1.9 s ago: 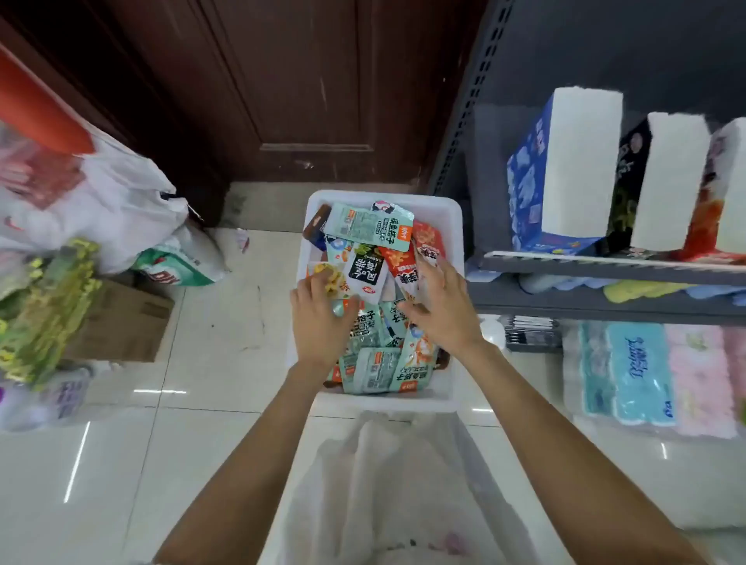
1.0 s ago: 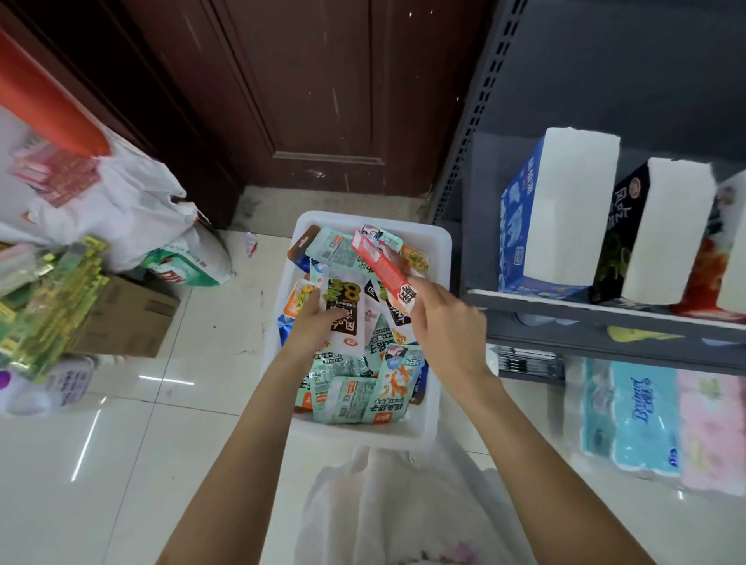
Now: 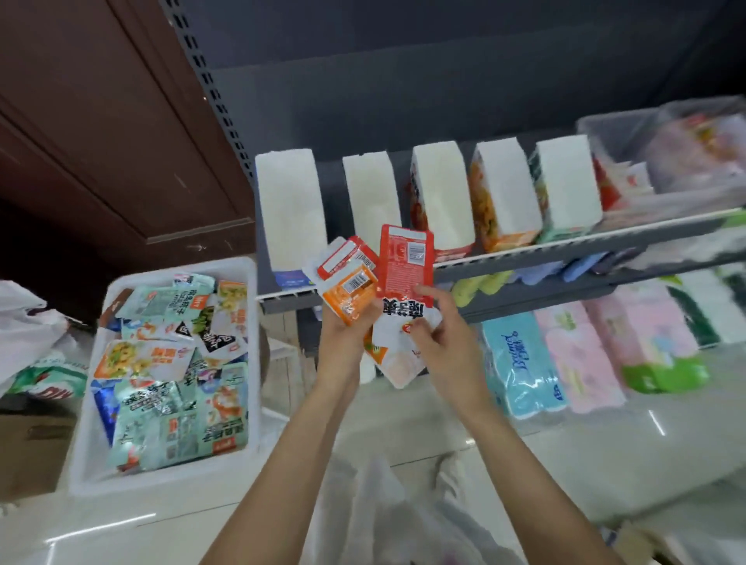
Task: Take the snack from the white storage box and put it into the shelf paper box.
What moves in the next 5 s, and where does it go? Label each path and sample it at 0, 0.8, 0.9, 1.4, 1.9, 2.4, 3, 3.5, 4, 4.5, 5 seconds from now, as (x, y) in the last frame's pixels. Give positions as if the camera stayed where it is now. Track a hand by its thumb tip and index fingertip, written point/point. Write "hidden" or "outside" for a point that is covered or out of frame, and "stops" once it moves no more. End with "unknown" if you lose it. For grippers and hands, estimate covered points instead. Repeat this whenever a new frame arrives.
red snack packet: (406, 280) (544, 137) (530, 128) (464, 177) (478, 210) (478, 210) (478, 210) hidden hidden hidden hidden
red snack packet: (353, 256) (404, 185) (403, 176) (389, 186) (419, 189) (464, 182) (463, 192) (448, 238) (452, 221) stops
orange snack packet: (353, 297) (413, 235) (409, 227) (391, 230) (414, 228) (437, 217) (389, 237) (384, 236) (410, 243) (317, 251) (311, 225)
white and black kelp packet: (324, 259) (363, 168) (368, 149) (357, 160) (384, 156) (412, 144) (379, 185) (378, 183) (404, 182) (415, 184) (384, 251)
left hand: (384, 300)/(369, 280) (413, 209)/(398, 199) (411, 202)/(394, 194) (388, 206)/(368, 197) (415, 205)/(395, 191) (437, 195)/(420, 180) (387, 213)/(363, 202) (382, 211)/(360, 202) (405, 224)/(396, 210) (308, 229)/(295, 222) (317, 225)/(284, 195)
right hand: (413, 314)/(416, 282) (535, 159)/(557, 127) (518, 151)/(541, 119) (467, 187)/(465, 182) (496, 217)/(474, 200) (498, 193)/(484, 173) (486, 204)/(471, 184) (480, 246)/(461, 231) (432, 219)/(426, 205) (431, 169)/(428, 166) (409, 264)/(395, 261)

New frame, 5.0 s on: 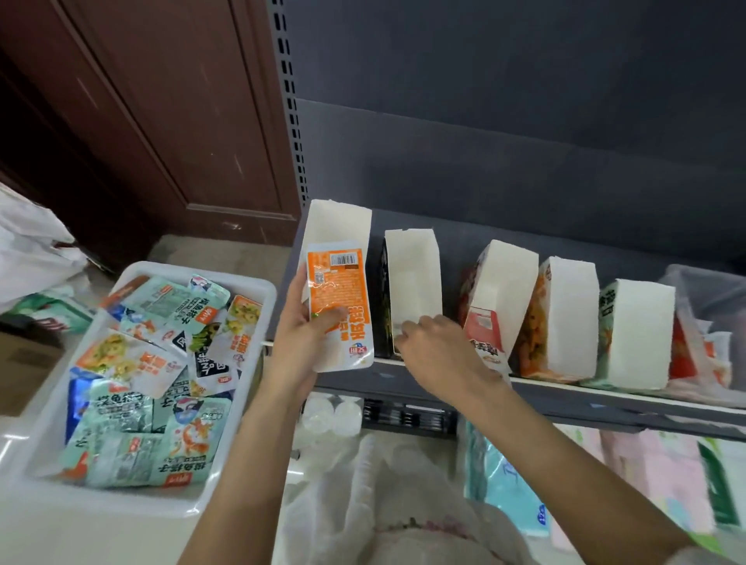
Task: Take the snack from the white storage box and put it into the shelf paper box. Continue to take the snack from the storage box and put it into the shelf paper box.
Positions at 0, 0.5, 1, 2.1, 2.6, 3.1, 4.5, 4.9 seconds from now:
red snack packet: (485, 335) (485, 335) (485, 335) (501, 330) (483, 336) stops
orange snack packet: (339, 306) (460, 310) (618, 354) (557, 360) (564, 365) stops
mint green snack packet: hidden hidden hidden hidden hidden (153, 302) (193, 246) (196, 297)
white and black kelp packet: hidden hidden hidden hidden hidden hidden (160, 315) (161, 360)
white and black kelp packet: hidden hidden hidden hidden hidden hidden (186, 357) (182, 400)
orange snack packet: (132, 362) (132, 362) (132, 362) (132, 362) (132, 362) (132, 362) (123, 304) (132, 345)
left hand: (346, 309)/(323, 261) (477, 313)/(483, 286) (574, 354)/(564, 305) (565, 352)/(562, 337) (215, 413)/(194, 389) (117, 366)/(78, 342) (128, 325)/(125, 307) (142, 355)/(135, 339)
right hand: (431, 370)/(417, 361) (494, 359)/(489, 329) (685, 379)/(694, 368) (635, 378)/(615, 350) (333, 409)/(312, 406) (161, 352)/(178, 304) (192, 301)/(195, 288) (185, 342)/(192, 332)

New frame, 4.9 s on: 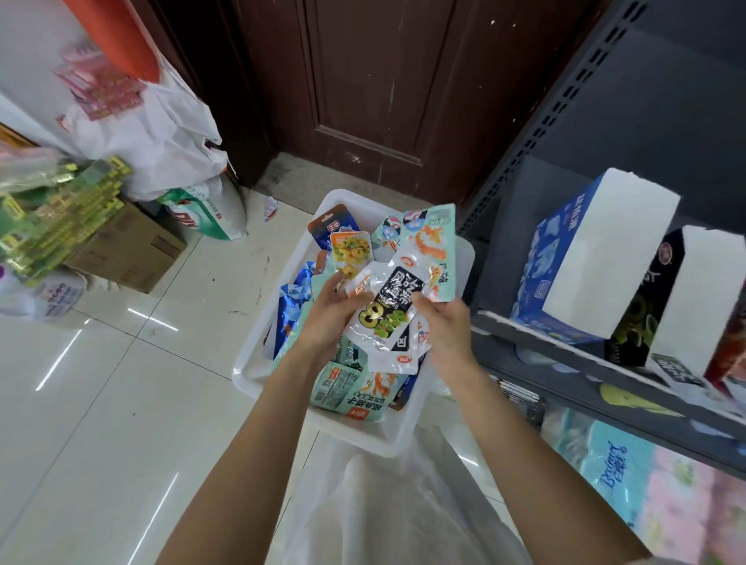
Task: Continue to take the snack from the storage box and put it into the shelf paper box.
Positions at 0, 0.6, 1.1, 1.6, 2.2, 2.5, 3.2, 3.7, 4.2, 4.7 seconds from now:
mint green snack packet: (429, 248) (472, 274) (722, 399) outside outside outside stops
white and black kelp packet: (388, 305) (374, 307) (589, 335) outside outside outside outside outside outside hidden
white and black kelp packet: (400, 350) (375, 370) (544, 406) outside outside outside (644, 325) (680, 325) outside (682, 360)
orange snack packet: (364, 283) (335, 291) (543, 302) outside outside outside (664, 278) (697, 281) (719, 300) (706, 327)
left hand: (372, 296)/(350, 274) (374, 318)/(346, 282) (573, 342)/(570, 317) outside outside outside (686, 312)/(651, 282) (723, 313)/(685, 283) (696, 284)/(704, 277) (696, 304)/(669, 278)
right hand: (411, 293)/(413, 283) (485, 304)/(478, 295) (743, 436)/outside outside outside outside outside outside outside (718, 363)/(707, 352)

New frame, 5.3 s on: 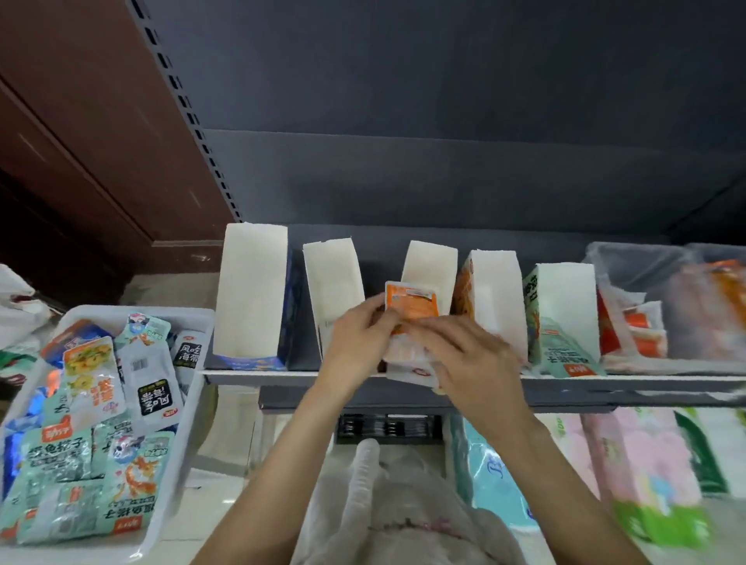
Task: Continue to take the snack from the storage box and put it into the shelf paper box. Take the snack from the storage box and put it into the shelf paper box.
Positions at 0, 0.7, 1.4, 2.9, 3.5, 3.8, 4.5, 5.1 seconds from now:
orange snack packet: (411, 326) (498, 347) (505, 352) stops
white and black kelp packet: (152, 386) (152, 386) (152, 386) (152, 386) (137, 395) (137, 410) (169, 405) (47, 399)
mint green snack packet: hidden hidden hidden (106, 476) (106, 476) (68, 472) (15, 419) (9, 409)
left hand: (394, 302)/(409, 295) (455, 321)/(450, 293) (376, 366)/(378, 368) (78, 435)/(56, 389) (92, 447)/(87, 404) (68, 441)/(66, 408) outside (1, 412)/(8, 382)
right hand: (429, 339)/(410, 317) (524, 336)/(503, 329) (457, 375)/(446, 368) (101, 426)/(148, 368) (86, 408)/(149, 378) (111, 422)/(159, 390) (156, 425)/(179, 414) (44, 405)/(56, 386)

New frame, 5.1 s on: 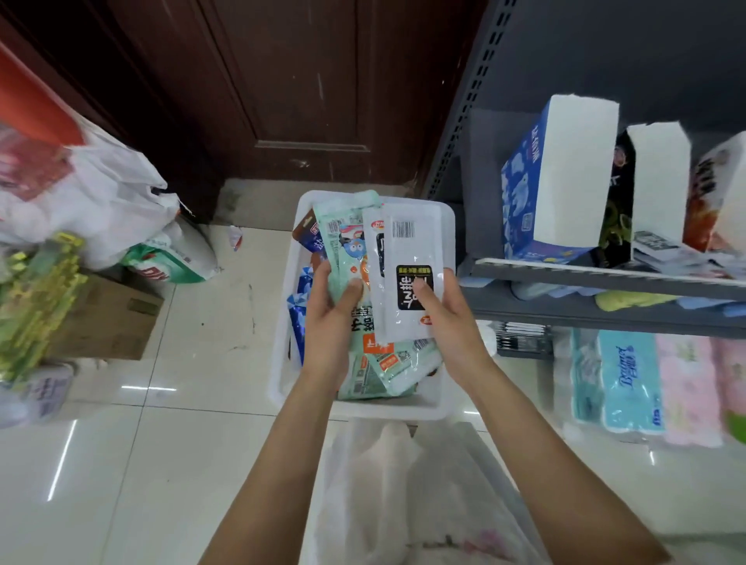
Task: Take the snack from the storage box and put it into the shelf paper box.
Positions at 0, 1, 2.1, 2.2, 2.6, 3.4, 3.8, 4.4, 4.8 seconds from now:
white and black kelp packet: (413, 270) outside outside outside outside outside hidden hidden hidden
white and black kelp packet: (375, 250) (689, 301) (625, 214) (633, 219) outside (702, 197) (629, 237) (616, 234) (616, 234)
mint green snack packet: (356, 280) (735, 278) (649, 189) (658, 190) (660, 227) (658, 229) (682, 221) outside outside
mint green snack packet: (345, 210) (729, 217) (632, 129) (644, 132) (614, 148) (617, 148) (633, 134) outside outside
mint green snack packet: (406, 367) outside (704, 298) (711, 302) (702, 301) (687, 303) (701, 299) outside outside
left hand: (359, 281)/(349, 254) outside/(736, 272) (677, 209)/(645, 183) (688, 211)/(652, 185) (643, 214)/(635, 196) (638, 209)/(636, 192) (667, 201)/(650, 186) outside outside
right hand: (413, 276)/(413, 259) outside outside (736, 230)/(743, 199) outside outside (683, 220)/(657, 198) outside outside

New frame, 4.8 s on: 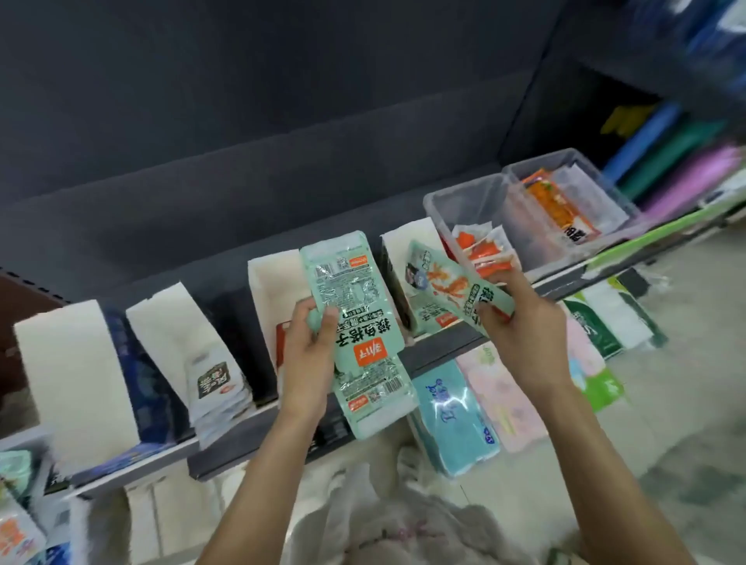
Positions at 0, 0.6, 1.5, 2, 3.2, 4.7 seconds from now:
mint green snack packet: (352, 301) (400, 284) (461, 290) (461, 290) (461, 290) hidden
mint green snack packet: (378, 398) (432, 372) (426, 224) (432, 251) (437, 266) hidden
left hand: (333, 303)/(335, 300) (387, 283)/(389, 279) (406, 203)/(404, 197) (427, 245)/(445, 235) (429, 263)/(432, 257) outside
right hand: (483, 303)/(487, 277) (455, 304)/(432, 257) (490, 263)/(478, 253) (477, 279)/(479, 243) (467, 252)/(463, 251) outside/(10, 547)

